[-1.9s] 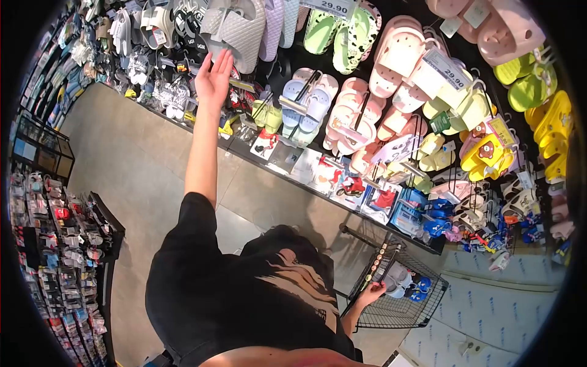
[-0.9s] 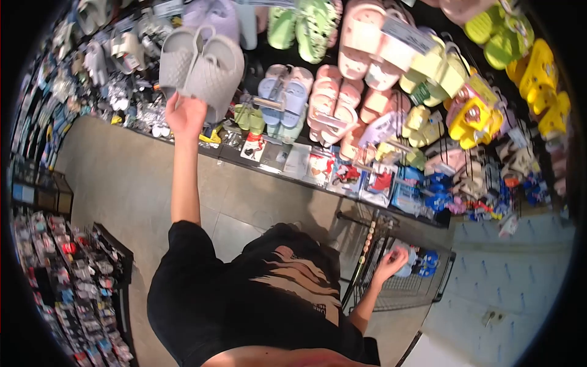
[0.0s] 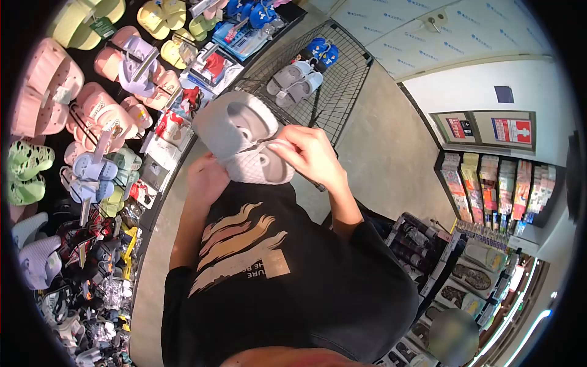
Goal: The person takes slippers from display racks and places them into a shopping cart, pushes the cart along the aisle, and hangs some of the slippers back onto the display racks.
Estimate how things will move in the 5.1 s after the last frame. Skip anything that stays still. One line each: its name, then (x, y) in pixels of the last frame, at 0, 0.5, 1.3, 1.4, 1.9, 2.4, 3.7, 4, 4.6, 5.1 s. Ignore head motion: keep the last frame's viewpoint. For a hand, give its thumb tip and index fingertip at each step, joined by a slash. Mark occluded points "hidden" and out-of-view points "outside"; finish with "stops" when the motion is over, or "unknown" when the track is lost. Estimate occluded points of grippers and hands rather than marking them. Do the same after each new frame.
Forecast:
black wire shopping cart: (312, 96) (312, 96) (312, 96) (312, 96) (312, 96) (312, 96) (317, 115) (314, 121) (268, 166) (250, 193)
gray quilted slippers: (243, 139) (328, 92) (290, 89) (282, 93) stops
left hand: (211, 158)/(228, 140) (188, 158)/(198, 145) (182, 237)/(182, 234) (183, 241)/(185, 239) (193, 220)/(193, 218) (193, 221)/(193, 219) (214, 278)/(209, 273) (226, 300)/(218, 294) (228, 320)/(222, 317) (217, 323)/(217, 323)
right hand: (273, 147)/(284, 145) (339, 80)/(347, 84) (295, 79)/(298, 80) (290, 82)/(293, 83) (285, 88)/(287, 88) (296, 105)/(294, 92) (275, 167)/(276, 165) (268, 180)/(273, 175) (248, 222)/(258, 216) (238, 254)/(246, 253)

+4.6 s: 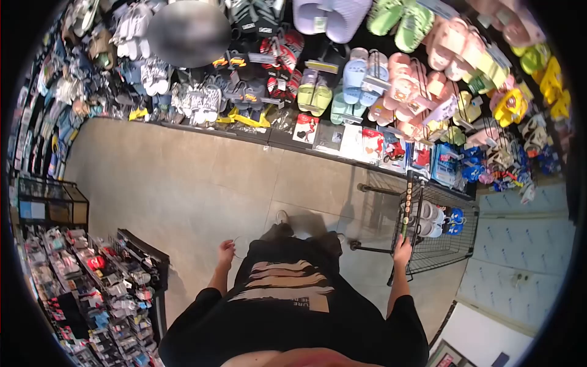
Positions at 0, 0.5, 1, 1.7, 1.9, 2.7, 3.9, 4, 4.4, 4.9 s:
black wire shopping cart: (436, 229) (417, 228) (400, 225) (379, 221) (376, 219) (367, 220) stops
black and gray striped flip-flops: (254, 14) (254, 14) (254, 14) (258, 6) (258, 2) (248, 28) (362, 174) (376, 197) (371, 245) (360, 243)
left hand: (232, 249)/(233, 241) (220, 236)/(219, 236) (252, 116)/(253, 116) (241, 6)/outside outside (229, 16)/(242, 7) (289, 122)/(312, 118) (285, 118)/(307, 111) (278, 106)/(293, 98) (276, 108)/(288, 100)
right hand: (401, 235)/(401, 241) (367, 238)/(365, 246) (336, 235)/(334, 242) (306, 217)/(310, 221) (301, 216)/(306, 219) (343, 182)/(350, 173) (387, 177)/(386, 181) (396, 200)/(394, 205) (387, 244)/(385, 251) (376, 241)/(373, 244)

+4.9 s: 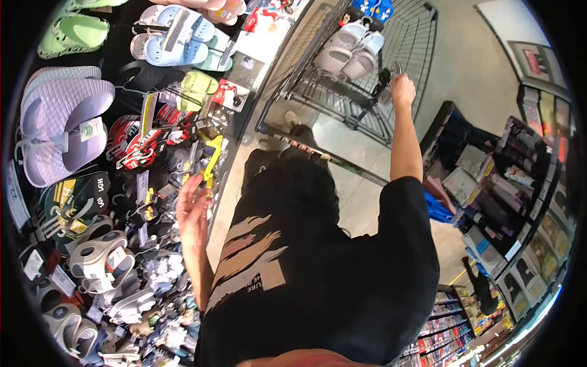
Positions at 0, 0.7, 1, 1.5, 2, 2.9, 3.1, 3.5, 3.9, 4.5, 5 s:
black and gray striped flip-flops: (385, 84) (359, 92) stops
light gray SMILE slippers: (130, 307) (130, 307) (130, 307) (130, 307) (131, 306) (136, 311) (154, 281) (205, 251) (263, 266) (363, 147) (372, 96)
left hand: (204, 200)/(193, 177) (211, 199)/(206, 183) (202, 221)/(191, 208) (168, 256)/(160, 249) (151, 315)/(149, 319) (156, 333)/(151, 330) (166, 310)/(160, 306) (194, 258)/(197, 253) (226, 272)/(231, 252) (206, 250)/(205, 235) (212, 249)/(210, 235)
right hand: (396, 76)/(398, 80) (346, 101)/(348, 98) (341, 99)/(346, 99) (349, 111)/(348, 109) (341, 136)/(343, 130) (333, 162)/(337, 155) (306, 162)/(311, 150) (221, 273)/(220, 267) (302, 261)/(308, 260) (358, 140)/(360, 141) (325, 168)/(329, 162)

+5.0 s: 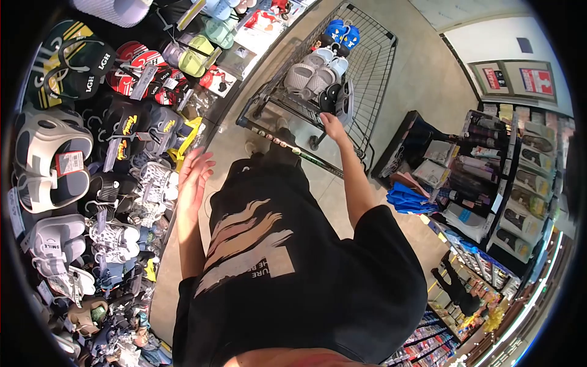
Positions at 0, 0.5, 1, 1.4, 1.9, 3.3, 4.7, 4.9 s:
black wire shopping cart: (330, 90) (330, 90) (305, 158) (299, 185) (275, 200) (279, 188) (294, 166) (294, 166)
white camouflage-patterned slippers: (69, 280) (69, 280) (69, 280) (69, 280) (69, 280) (86, 314) (200, 281) (213, 282)
left hand: (201, 164)/(201, 149) (203, 224)/(197, 221) (211, 268)/(206, 264) (198, 274)/(195, 270) (105, 311)/(95, 303) (93, 333)/(88, 325) (182, 289)/(190, 277) (193, 289)/(203, 277)
right hand: (321, 114)/(322, 115) (320, 123)/(319, 119) (303, 165)/(308, 154) (293, 191)/(297, 181) (280, 213)/(283, 203) (266, 228)/(270, 219) (210, 309)/(215, 308) (221, 320)/(223, 317)

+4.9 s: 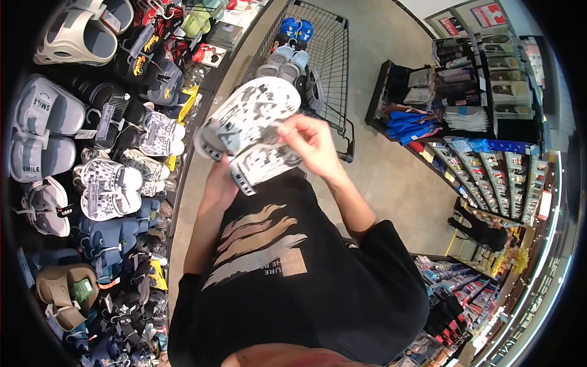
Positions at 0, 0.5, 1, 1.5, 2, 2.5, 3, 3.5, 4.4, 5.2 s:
white camouflage-patterned slippers: (252, 130) (332, 72) (338, 57) (331, 50) (326, 56) (318, 67) stops
olive brown slippers: (68, 294) (68, 294) (68, 294) (68, 294) (68, 294) (68, 294) (68, 294) (68, 294) (63, 298) (105, 288)
left hand: (223, 153)/(235, 140) (240, 135)/(257, 122) (203, 132)/(211, 120) (210, 142)/(210, 138) (210, 144)/(206, 142) (211, 142)/(210, 141) (217, 171)/(206, 160) (184, 244)/(182, 242) (85, 328)/(71, 316) (119, 317)/(113, 306)
right hand: (279, 131)/(279, 139) (365, 48)/(361, 59) (351, 32)/(353, 40) (336, 25)/(341, 28) (321, 35)/(325, 37) (311, 67)/(314, 61) (289, 94)/(287, 89) (277, 113)/(281, 108) (270, 137)/(272, 131) (240, 164)/(228, 156)

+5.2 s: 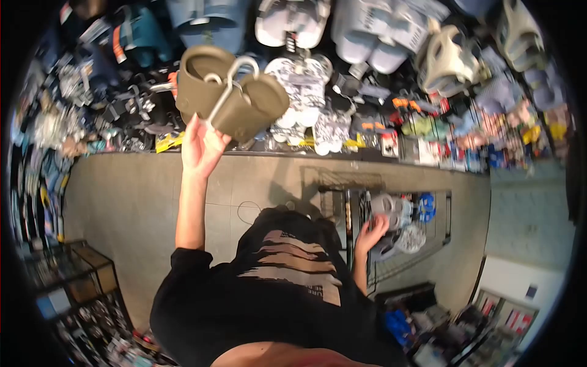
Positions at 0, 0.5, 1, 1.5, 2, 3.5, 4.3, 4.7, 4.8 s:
black wire shopping cart: (404, 229) (404, 229) (404, 229) (404, 229) (404, 229) (399, 226) (380, 247) (347, 225) (344, 225)
olive brown slippers: (229, 96) (357, 201) (431, 245) (452, 242) (445, 233) (424, 241) hidden hidden hidden
left hand: (196, 115)/(213, 107) (331, 191)/(340, 183) (373, 221)/(380, 216) (367, 209)/(369, 205) (369, 209)/(368, 202) (252, 231)/(252, 227) (226, 295)/(223, 285) (204, 308)/(206, 308) (201, 312)/(204, 311)
right hand: (369, 224)/(376, 214) (379, 220)/(377, 223) (439, 257)/(436, 260) (459, 247)/(456, 250) (449, 239)/(447, 241) (359, 257)/(371, 257) (331, 264)/(338, 259) (307, 236)/(311, 244) (305, 235)/(310, 244)

